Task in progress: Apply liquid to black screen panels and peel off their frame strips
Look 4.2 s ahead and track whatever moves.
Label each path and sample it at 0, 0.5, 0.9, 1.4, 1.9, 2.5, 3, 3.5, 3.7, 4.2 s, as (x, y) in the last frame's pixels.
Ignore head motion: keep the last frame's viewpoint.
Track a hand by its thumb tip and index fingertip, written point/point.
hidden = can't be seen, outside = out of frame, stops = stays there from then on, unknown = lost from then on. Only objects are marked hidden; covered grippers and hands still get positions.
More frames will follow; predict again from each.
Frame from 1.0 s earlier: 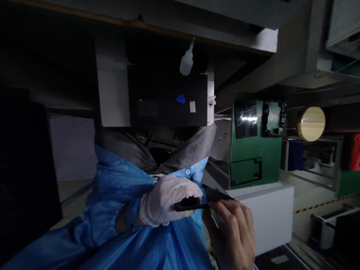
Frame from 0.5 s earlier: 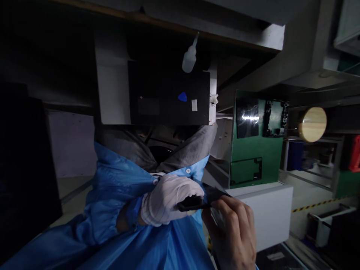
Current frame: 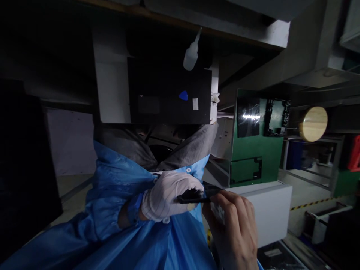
black screen panel: (206, 194) (205, 190) (204, 190) (203, 195) (212, 202) (214, 199) (223, 204) (231, 193) (233, 189) (229, 188)
left hand: (199, 193)/(201, 191) (196, 184)/(198, 186) (196, 185)/(199, 185) (197, 196)/(198, 190) (205, 208)/(208, 200) (207, 204)/(212, 195) (216, 220)/(219, 205) (222, 194)/(226, 191) (224, 188)/(229, 187) (221, 189)/(225, 187)
right hand: (211, 200)/(208, 195) (211, 196)/(207, 197) (211, 194)/(206, 196) (208, 202)/(206, 202) (215, 214)/(218, 236) (206, 209)/(211, 212) (213, 209)/(216, 213) (223, 198)/(225, 201) (223, 196)/(226, 197) (221, 201)/(217, 199)

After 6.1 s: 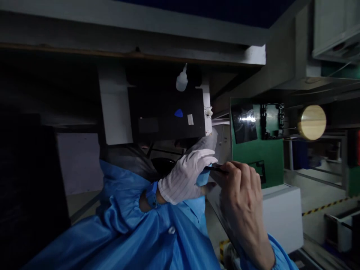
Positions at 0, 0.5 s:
left hand: (216, 180)/(216, 160) (185, 95)/(177, 72)
right hand: (224, 170)/(219, 171) (232, 170)/(221, 165)

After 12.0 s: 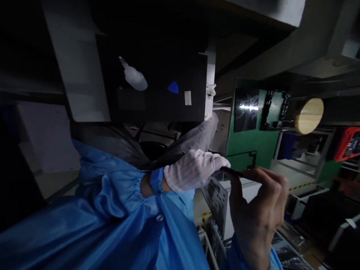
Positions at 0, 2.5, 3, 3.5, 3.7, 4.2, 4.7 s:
black screen panel: (228, 170) (224, 174) (134, 266) (108, 167) (58, 216) (85, 216) (98, 207)
right hand: (231, 171)/(238, 171) (226, 182)/(214, 170) outside unknown

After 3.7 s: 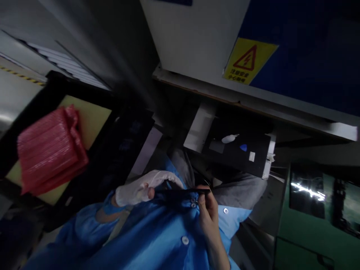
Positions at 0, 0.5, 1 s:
black screen panel: (180, 194) (188, 203) (189, 203)
left hand: (158, 190)/(182, 188) (177, 202)/(182, 205) (177, 201)/(167, 203)
right hand: (201, 191)/(191, 190) (198, 206)/(186, 202) (195, 206)/(185, 202)

